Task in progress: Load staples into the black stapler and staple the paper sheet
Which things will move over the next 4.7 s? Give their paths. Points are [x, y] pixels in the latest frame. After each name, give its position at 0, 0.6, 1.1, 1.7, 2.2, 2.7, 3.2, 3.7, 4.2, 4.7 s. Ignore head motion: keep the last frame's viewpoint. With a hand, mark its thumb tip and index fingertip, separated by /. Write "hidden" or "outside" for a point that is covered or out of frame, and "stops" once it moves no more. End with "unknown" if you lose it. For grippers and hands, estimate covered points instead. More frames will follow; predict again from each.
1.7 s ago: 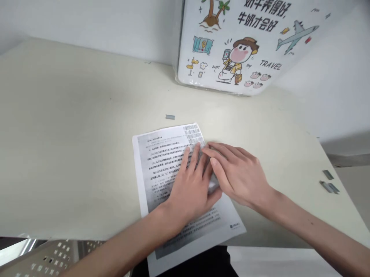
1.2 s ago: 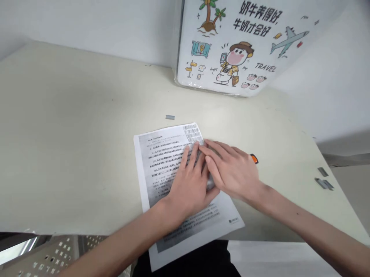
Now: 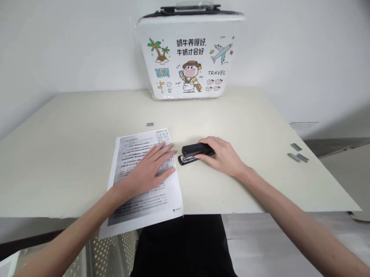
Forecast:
black stapler: [198, 153] [197, 153] [195, 154] [200, 146] [202, 145] [202, 146] [203, 146] [199, 158] [212, 157] [209, 146]
printed paper sheet: [143, 177] [140, 176] [139, 169] [143, 160] stops
short staple strip: hidden hidden hidden hidden hidden hidden [180, 146] [173, 152] [165, 158] hidden
left hand: [173, 170]/[177, 152] [148, 175]/[151, 151] [132, 173]/[134, 149] [146, 165]/[151, 145] [160, 161]/[163, 148] [187, 154]/[186, 146] [180, 148]/[180, 145] [162, 136]/[177, 137] [164, 141]/[171, 144] [180, 159]/[187, 137]
right hand: [196, 156]/[197, 146] [196, 156]/[197, 146] [195, 155]/[197, 148] [199, 148]/[201, 141] [203, 144]/[202, 140] [217, 131]/[209, 137] [201, 150]/[204, 144] [202, 163]/[194, 170] [220, 163]/[205, 166] [210, 153]/[205, 149]

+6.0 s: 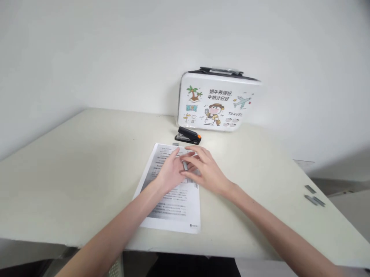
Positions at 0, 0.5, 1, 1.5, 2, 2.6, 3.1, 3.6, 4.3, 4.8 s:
black stapler: [188, 136] [188, 136] [188, 136] [188, 136] [188, 136] [188, 136] [188, 136] [188, 136] [187, 135] [208, 145]
short staple strip: [185, 165] [278, 174] [310, 182] [303, 184] stops
left hand: [183, 147]/[194, 154] [191, 170]/[191, 169] [158, 155]/[156, 155] [160, 150]/[159, 151] [157, 145]/[158, 146] [157, 145]/[158, 146] [156, 145]/[158, 147] [155, 144]/[157, 148] stops
right hand: [184, 171]/[182, 161] [274, 178]/[271, 170] [299, 179]/[300, 177] [243, 178]/[239, 172] [225, 159]/[221, 157] [225, 159]/[222, 158] [224, 159]/[221, 158] [222, 159]/[220, 157] [191, 139]/[194, 133] [211, 148]/[214, 146]

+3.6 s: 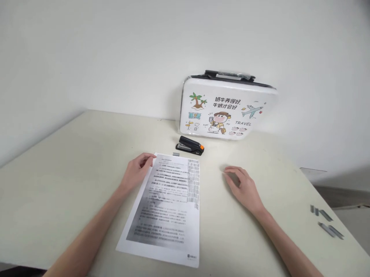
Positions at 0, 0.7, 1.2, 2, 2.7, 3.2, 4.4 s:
black stapler: [190, 146] [190, 146] [212, 159] [250, 197] [253, 204] stops
left hand: [154, 159]/[156, 161] [153, 159]/[155, 162] [152, 161]/[155, 163] [169, 176]/[170, 163] [165, 171]/[166, 167] [227, 201]/[230, 197] [181, 153]/[179, 152]
right hand: [227, 176]/[225, 173] [193, 151]/[197, 143] [215, 163]/[218, 159] [256, 203]/[254, 193] [272, 202]/[259, 196] [273, 200]/[260, 197] [256, 210]/[252, 199]

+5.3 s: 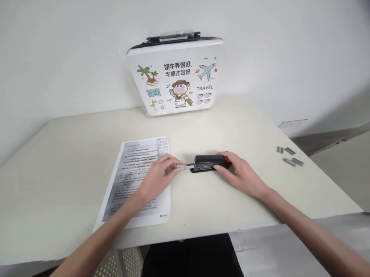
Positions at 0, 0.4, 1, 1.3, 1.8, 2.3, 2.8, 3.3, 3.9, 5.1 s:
black stapler: [210, 163] [211, 163] [211, 165] [211, 170] [210, 172] [210, 173] [207, 184] [208, 184] [200, 190] [201, 187]
printed paper sheet: [138, 180] [138, 180] [138, 180] [138, 180] [138, 180] [138, 183] [137, 202] [151, 204] [160, 199] [161, 201]
short staple strip: [180, 165] [181, 165] [184, 174] [188, 180] hidden hidden hidden hidden hidden hidden
left hand: [182, 167]/[185, 167] [181, 166]/[185, 166] [179, 177]/[183, 173] [185, 182]/[186, 175] [201, 177]/[193, 171] [145, 217]/[151, 190] [138, 245]/[160, 230] [174, 272]/[179, 231] [198, 206]/[195, 170] [198, 200]/[196, 169]
right hand: [216, 166]/[215, 159] [216, 165]/[216, 158] [216, 167]/[215, 159] [215, 171]/[214, 164] [216, 172]/[214, 165] [214, 175]/[214, 167] [212, 189]/[211, 180] [212, 186]/[211, 178] [181, 169]/[182, 170] [180, 168]/[182, 170]

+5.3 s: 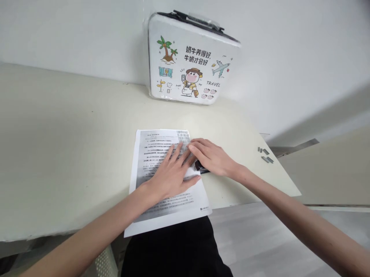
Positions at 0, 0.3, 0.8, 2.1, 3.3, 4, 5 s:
black stapler: [206, 167] [203, 167] [211, 161] [256, 181] [177, 133] [176, 133] [174, 136]
printed paper sheet: [166, 178] [166, 178] [167, 180] [215, 151] [235, 149] stops
short staple strip: hidden hidden hidden hidden hidden [152, 132] [145, 139]
left hand: [202, 178]/[200, 153] [201, 178]/[198, 153] [200, 179]/[194, 156] [209, 162]/[205, 144] [146, 121]/[149, 126] [136, 113]/[138, 117] [147, 123]/[155, 131]
right hand: [192, 147]/[187, 151] [191, 148]/[186, 151] [185, 153]/[180, 145] [258, 186]/[259, 179] [187, 125]/[181, 124] [191, 125]/[184, 129] [185, 139]/[174, 137]

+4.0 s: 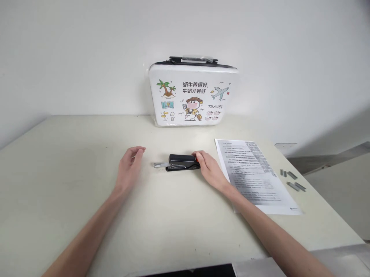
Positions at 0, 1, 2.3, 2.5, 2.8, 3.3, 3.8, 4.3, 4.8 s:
black stapler: [183, 162] [178, 172] [184, 162] [186, 158] [174, 146] [159, 139] [159, 134] stops
short staple strip: [158, 165] [152, 174] [147, 168] [147, 167] [148, 170] [148, 170] [149, 170] [221, 180] [303, 174]
left hand: [143, 150]/[145, 151] [153, 158]/[161, 165] [151, 157]/[154, 157] [142, 155]/[151, 156] [141, 155]/[151, 155] [139, 155]/[149, 156] [143, 155]/[157, 153] [152, 152]/[170, 160] [136, 174]/[148, 173]
right hand: [197, 155]/[191, 157] [189, 174]/[176, 177] [200, 166]/[188, 163] [192, 161]/[189, 157] [174, 150]/[178, 145] [158, 143]/[163, 138] [150, 172]/[146, 159] [222, 186]/[218, 176] [304, 178]/[301, 172]

